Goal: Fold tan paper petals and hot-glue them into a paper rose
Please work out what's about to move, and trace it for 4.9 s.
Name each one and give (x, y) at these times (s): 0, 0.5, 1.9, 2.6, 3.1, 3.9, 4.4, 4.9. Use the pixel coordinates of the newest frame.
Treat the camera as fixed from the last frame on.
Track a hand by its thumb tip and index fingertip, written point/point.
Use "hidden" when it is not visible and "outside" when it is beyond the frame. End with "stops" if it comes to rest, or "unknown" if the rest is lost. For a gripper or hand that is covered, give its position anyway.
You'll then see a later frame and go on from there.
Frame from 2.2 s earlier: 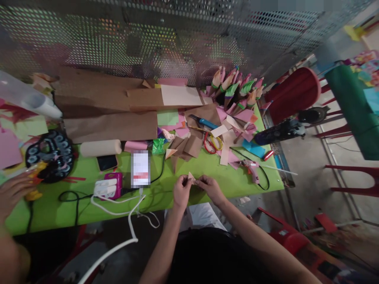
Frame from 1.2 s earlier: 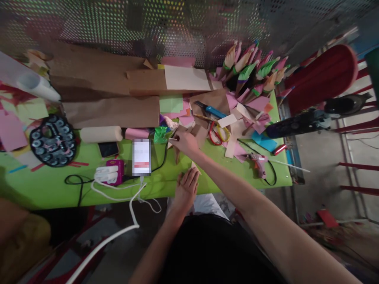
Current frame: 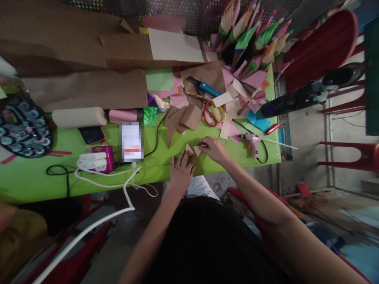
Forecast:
tan paper triangle petal: (189, 149) (189, 149) (186, 151) (183, 157) (181, 157) (183, 155) (185, 142) (173, 144)
tan paper triangle petal: (198, 150) (197, 147) (189, 151) (184, 159) (184, 159) (181, 153) (154, 132) (155, 129)
left hand: (193, 167)/(195, 155) (191, 168)/(194, 156) (187, 169)/(188, 159) (180, 152)/(183, 156) (182, 154)/(184, 161) (188, 153)/(187, 156) (162, 133)/(156, 130) (175, 144)/(174, 147)
right hand: (201, 148)/(196, 147) (202, 148)/(198, 142) (192, 155)/(191, 153) (187, 166)/(187, 158) (190, 161)/(191, 162) (189, 157)/(190, 161) (192, 143)/(193, 148) (192, 127)/(190, 128)

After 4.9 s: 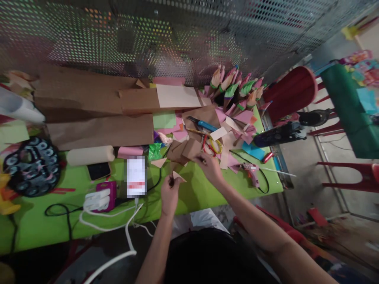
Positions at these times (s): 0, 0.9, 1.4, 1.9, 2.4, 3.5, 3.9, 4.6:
tan paper triangle petal: (178, 177) (186, 180) (189, 181) (191, 182) (190, 183) (188, 185) (189, 186) (194, 190)
thin yellow stick: (197, 132) (193, 147) (193, 170) (190, 186) (190, 188) (191, 189) (191, 190) (194, 186)
left hand: (180, 177)/(179, 179) (186, 187)/(182, 173) (190, 185)/(185, 175) (194, 185)/(189, 181) (190, 187)/(185, 187) (186, 195)/(190, 194) (186, 197)/(190, 191) (192, 195)/(187, 187)
right hand: (195, 159)/(193, 160) (197, 151)/(196, 149) (201, 176)/(199, 174) (199, 189)/(195, 187) (195, 191)/(192, 191) (197, 190)/(193, 190) (196, 192)/(192, 192) (197, 194)/(197, 194)

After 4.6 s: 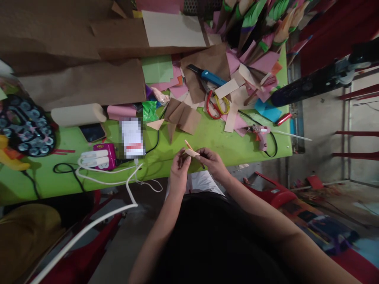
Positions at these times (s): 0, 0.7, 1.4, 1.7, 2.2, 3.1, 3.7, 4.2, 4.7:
tan paper triangle petal: (192, 153) (193, 144) (190, 147) stops
left hand: (189, 157)/(186, 150) (189, 148)/(188, 149) (189, 155)/(192, 154) (189, 157)/(192, 155) (190, 157)/(193, 155) (191, 155)/(194, 154) (188, 161)/(194, 153) (191, 162)/(194, 150) (191, 160)/(193, 147)
right hand: (195, 156)/(195, 157) (199, 150)/(197, 149) (198, 155)/(194, 153) (198, 155)/(195, 155) (199, 152)/(196, 153) (200, 157)/(193, 153) (197, 153)/(193, 153) (199, 154)/(191, 151) (199, 158)/(193, 148)

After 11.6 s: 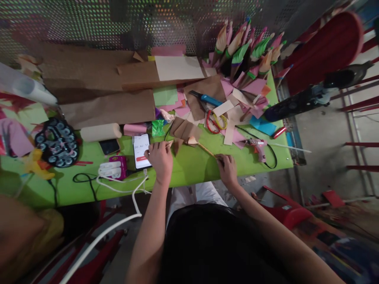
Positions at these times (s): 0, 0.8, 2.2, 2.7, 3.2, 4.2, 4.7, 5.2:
tan paper triangle petal: (168, 144) (194, 157) (195, 159) (196, 158) (195, 161) (195, 159) stops
thin yellow stick: (207, 150) (207, 150) (207, 150) (207, 150) (206, 152) (196, 159) stops
left hand: (167, 146)/(169, 146) (191, 163)/(187, 158) (192, 168)/(190, 164) (192, 166)/(197, 161) (195, 169)/(199, 166) stops
right hand: (219, 160)/(216, 156) (201, 161)/(197, 162) (200, 161)/(203, 161) (197, 164)/(200, 165) (213, 156)/(212, 156) (202, 162)/(201, 163) (201, 164)/(200, 165) (201, 168)/(197, 165)

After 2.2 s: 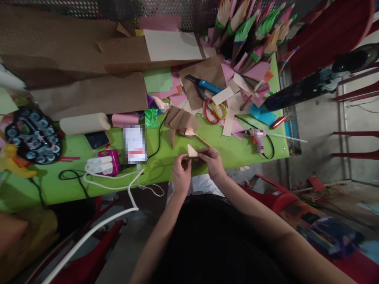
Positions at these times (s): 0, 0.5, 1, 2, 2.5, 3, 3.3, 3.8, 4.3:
thin yellow stick: (205, 142) (205, 142) (203, 144) (193, 152) (196, 154) stops
left hand: (189, 161)/(187, 156) (189, 159)/(194, 153) (192, 161)/(196, 159) (191, 161)/(195, 158) (190, 159)/(194, 156) (191, 160)/(194, 157) (191, 161)/(195, 156) (192, 158)/(193, 154) (194, 156)/(193, 153)
right hand: (198, 153)/(200, 154) (194, 157)/(197, 157) (210, 148)/(209, 148) (199, 154)/(198, 155) (198, 156)/(196, 157) (198, 160)/(194, 157) (199, 159)/(195, 158) (198, 155)/(195, 156) (201, 157)/(196, 154)

